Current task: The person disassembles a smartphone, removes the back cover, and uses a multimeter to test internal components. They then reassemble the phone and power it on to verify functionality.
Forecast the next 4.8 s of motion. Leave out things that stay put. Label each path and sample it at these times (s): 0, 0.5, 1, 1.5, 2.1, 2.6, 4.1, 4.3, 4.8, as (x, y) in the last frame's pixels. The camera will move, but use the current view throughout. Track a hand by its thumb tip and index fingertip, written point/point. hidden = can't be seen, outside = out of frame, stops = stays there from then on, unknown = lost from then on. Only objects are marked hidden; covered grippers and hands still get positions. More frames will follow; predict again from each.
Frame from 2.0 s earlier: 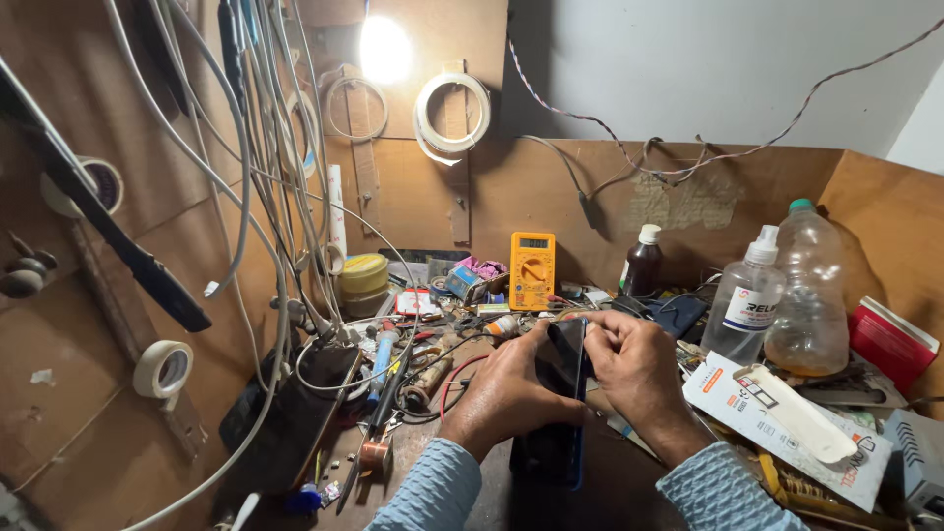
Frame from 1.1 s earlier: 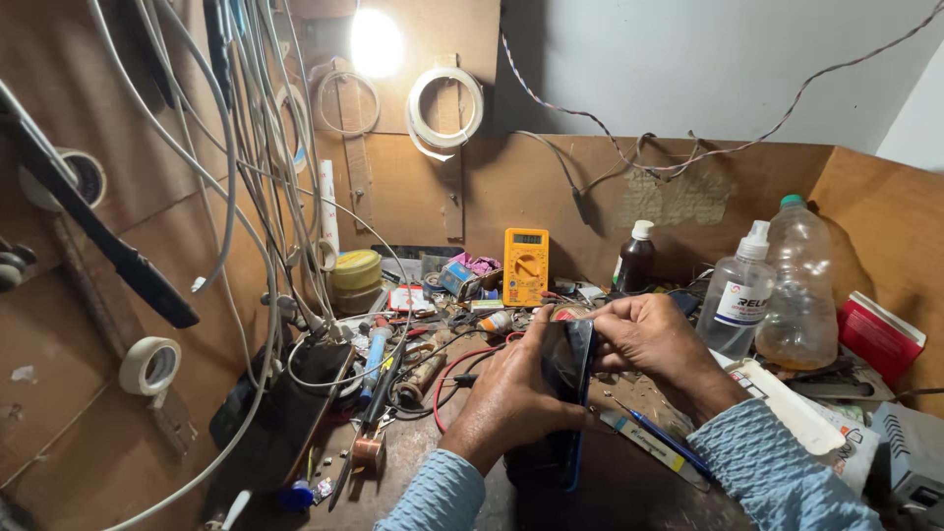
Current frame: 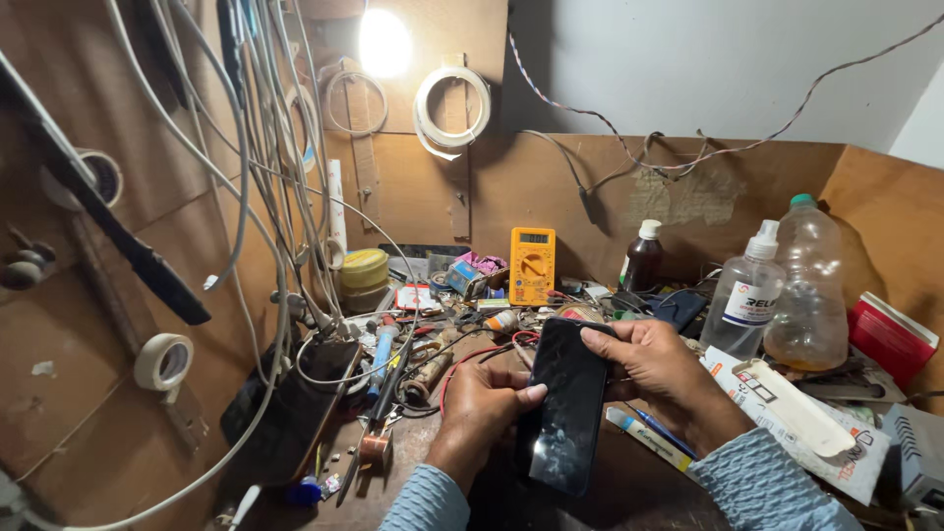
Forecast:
black-screened smartphone: (563, 406) (563, 408) (569, 395) (568, 378) (530, 351) (534, 357) (517, 358) (510, 356) (496, 352)
blue phone back cover: hidden hidden hidden hidden (533, 348) (532, 347) (525, 347) (518, 347) (506, 346)
left hand: (542, 391)/(536, 390) (549, 350)/(546, 343) (542, 399)/(540, 394) (597, 386)/(554, 331) (497, 327)/(545, 329) (518, 328)/(541, 335) (529, 356)/(479, 326) (518, 356)/(479, 318) (511, 360)/(500, 326)
right hand: (589, 334)/(573, 344) (588, 336)/(569, 345) (591, 323)/(576, 335) (576, 306)/(565, 319) (591, 355)/(586, 355) (562, 385)/(556, 356) (575, 406)/(583, 354) (569, 401)/(576, 346) (487, 285)/(489, 277)

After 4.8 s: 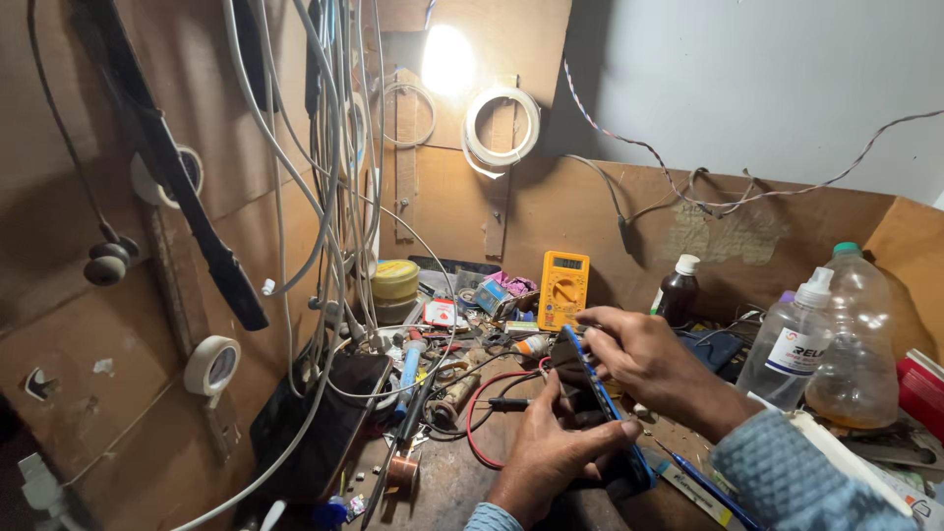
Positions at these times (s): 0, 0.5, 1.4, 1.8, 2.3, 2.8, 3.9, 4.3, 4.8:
black-screened smartphone: (597, 410) (570, 408) (537, 426) (504, 415) (483, 415) (498, 415) (527, 447) (534, 444) (544, 452)
blue phone back cover: (609, 404) (584, 403) (554, 420) (516, 410) hidden hidden hidden hidden hidden
flat pry blade with blue, white and yellow wrap: (698, 494) (698, 494) (698, 494) (698, 494) (611, 455) (581, 430) (552, 421) (552, 414) (557, 415)
left hand: (633, 427)/(600, 380) (600, 428)/(571, 371) (559, 446)/(537, 376) (524, 411)/(504, 357) (521, 421)/(466, 306) (531, 426)/(489, 329) (578, 444)/(518, 346) (579, 446)/(514, 346) (592, 459)/(523, 352)
right hand: (587, 333)/(580, 321) (557, 326)/(552, 317) (519, 325)/(526, 335) (597, 396)/(603, 412) (602, 475)/(628, 459) (585, 393)/(578, 390) (586, 399)/(584, 392) (596, 405)/(590, 397) (603, 413)/(597, 408)

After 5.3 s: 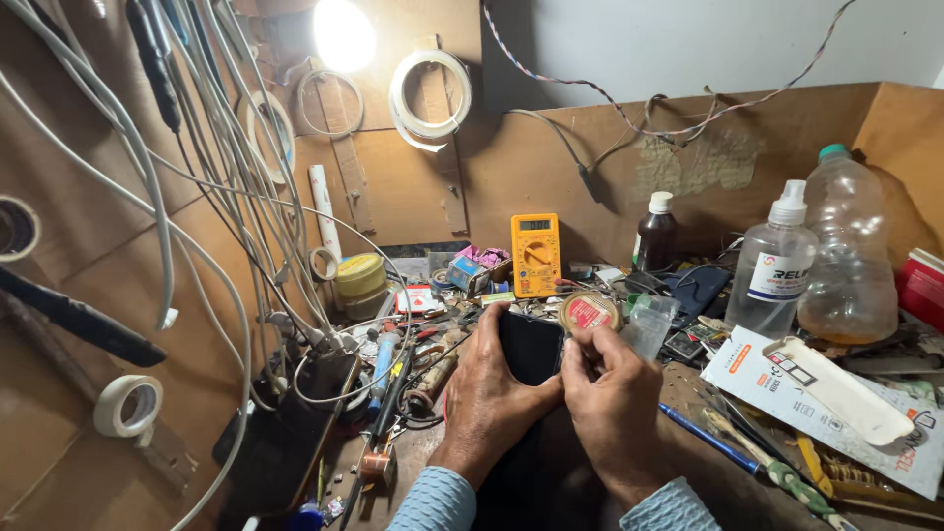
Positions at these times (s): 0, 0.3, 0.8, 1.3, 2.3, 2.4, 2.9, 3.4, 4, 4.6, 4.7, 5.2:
black-screened smartphone: (527, 383) (536, 386) (563, 380) (567, 381) (567, 372) (565, 372) (540, 388) (531, 397) (515, 419) (496, 430) (492, 431) (484, 437)
blue phone back cover: hidden hidden hidden hidden hidden hidden (567, 385) (553, 388) (539, 403) (545, 411) stops
flat pry blade with blue, white and yellow wrap: hidden hidden hidden (647, 405) (645, 401) (649, 400) (655, 419) (660, 436) stops
left hand: (571, 372)/(496, 302) (578, 382)/(506, 306) (595, 391)/(530, 306) (592, 395)/(538, 305) (593, 388)/(546, 296) (592, 392)/(539, 300) (567, 344)/(529, 310) (526, 341)/(522, 333) (495, 351)/(507, 340) (456, 351)/(499, 350) (449, 352)/(492, 347) (437, 358)/(486, 358)
right hand: (568, 340)/(574, 337) (580, 337)/(579, 343) (601, 339)/(607, 348) (606, 342)/(610, 347) (607, 348)/(604, 349) (618, 343)/(618, 346) (631, 375)/(643, 375) (589, 404)/(566, 413) (553, 417)/(552, 411) (566, 425)/(565, 427) (567, 427)/(566, 429) (570, 429)/(567, 422)

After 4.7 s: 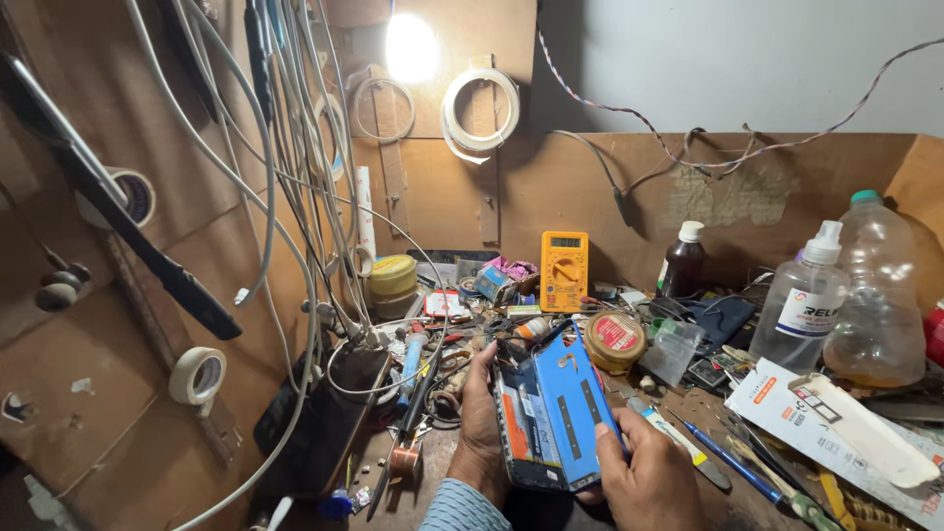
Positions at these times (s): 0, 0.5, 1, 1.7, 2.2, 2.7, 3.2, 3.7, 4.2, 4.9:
black-screened smartphone: (525, 419) (516, 425) (511, 426) (509, 432) (511, 441) (518, 452) (532, 446) (538, 440) (536, 434) (547, 434)
blue phone back cover: (574, 404) (572, 410) (575, 411) (596, 419) (606, 427) (623, 440) (634, 438) (651, 433) (657, 356) (676, 358)
left hand: (489, 343)/(529, 342) (476, 348)/(522, 352) (466, 350)/(517, 352) (442, 357)/(520, 353) (447, 364)/(499, 345) (455, 371)/(525, 379) (481, 379)/(545, 386) (488, 372)/(552, 383) (487, 371)/(546, 378) (494, 363)/(558, 374)
right hand: (596, 421)/(593, 424) (597, 425)/(593, 420) (602, 433)/(593, 430) (625, 446)/(613, 430) (637, 456)/(626, 446) (655, 473)/(646, 456) (663, 474)/(653, 460) (696, 456)/(678, 444) (695, 376)/(669, 375) (677, 385)/(719, 361)

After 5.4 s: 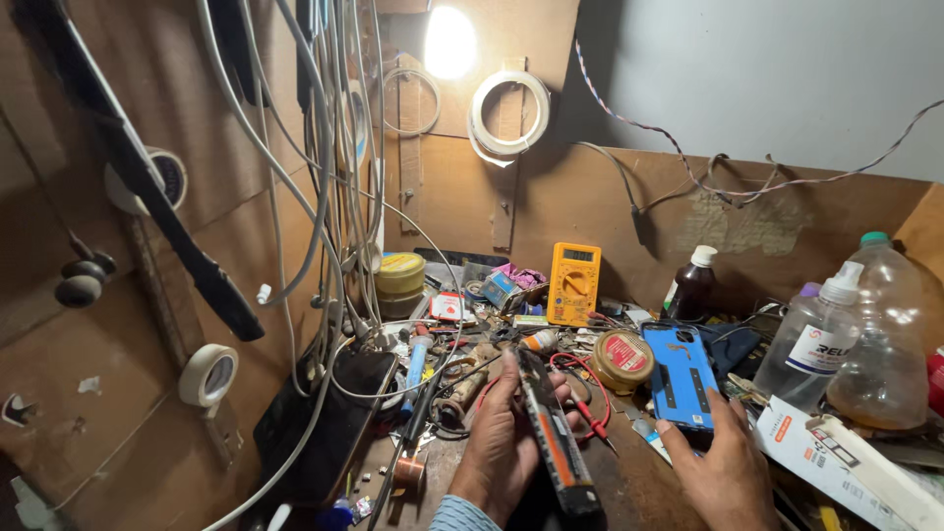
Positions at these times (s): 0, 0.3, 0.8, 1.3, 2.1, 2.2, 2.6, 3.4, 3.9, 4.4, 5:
black-screened smartphone: (552, 432) (573, 440) (580, 437) (574, 440) (575, 442) (574, 440) (572, 444) (567, 450) (565, 450) stops
left hand: (502, 355)/(548, 370) (531, 359)/(551, 375) (536, 362)/(546, 377) (538, 367)/(544, 394) (537, 370)/(543, 386) (540, 369)/(545, 384) (534, 371)/(543, 393) (537, 377)/(545, 400) (537, 379)/(538, 398) (532, 382)/(537, 395) (528, 381)/(531, 392)
right hand: (664, 424)/(714, 387) (663, 427)/(697, 403) (578, 398)/(578, 407) (571, 396)/(573, 410) (574, 397)/(574, 410) (573, 398)/(574, 413) (570, 399)/(570, 416) (561, 402)/(566, 421) (562, 403)/(568, 420) (562, 404)/(566, 422) (555, 404)/(559, 422)

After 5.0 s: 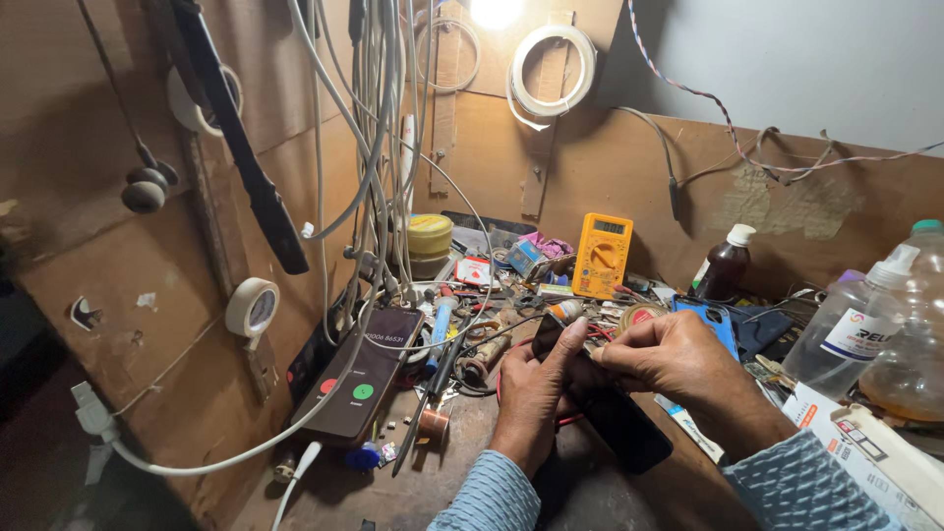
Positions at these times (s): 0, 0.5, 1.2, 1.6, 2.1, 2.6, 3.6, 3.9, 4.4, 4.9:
black-screened smartphone: (602, 397) (601, 396) (600, 399) (600, 398) (600, 398) (596, 401) (596, 403) (601, 396) (599, 396) (591, 379)
left hand: (579, 327)/(578, 340) (578, 328)/(579, 334) (575, 330)/(579, 349) (577, 329)/(577, 346) (576, 328)/(579, 348) (573, 331)/(577, 350) (553, 322)/(556, 354) (539, 346)/(541, 343) (537, 347)/(540, 339) (534, 337)/(533, 328)
right hand: (602, 353)/(603, 371) (604, 355)/(607, 372) (603, 356)/(604, 377) (597, 354)/(606, 370) (601, 355)/(606, 370) (598, 354)/(604, 370) (611, 378)/(604, 397) (629, 377)/(622, 395) (631, 374)/(618, 389) (636, 377)/(616, 383)

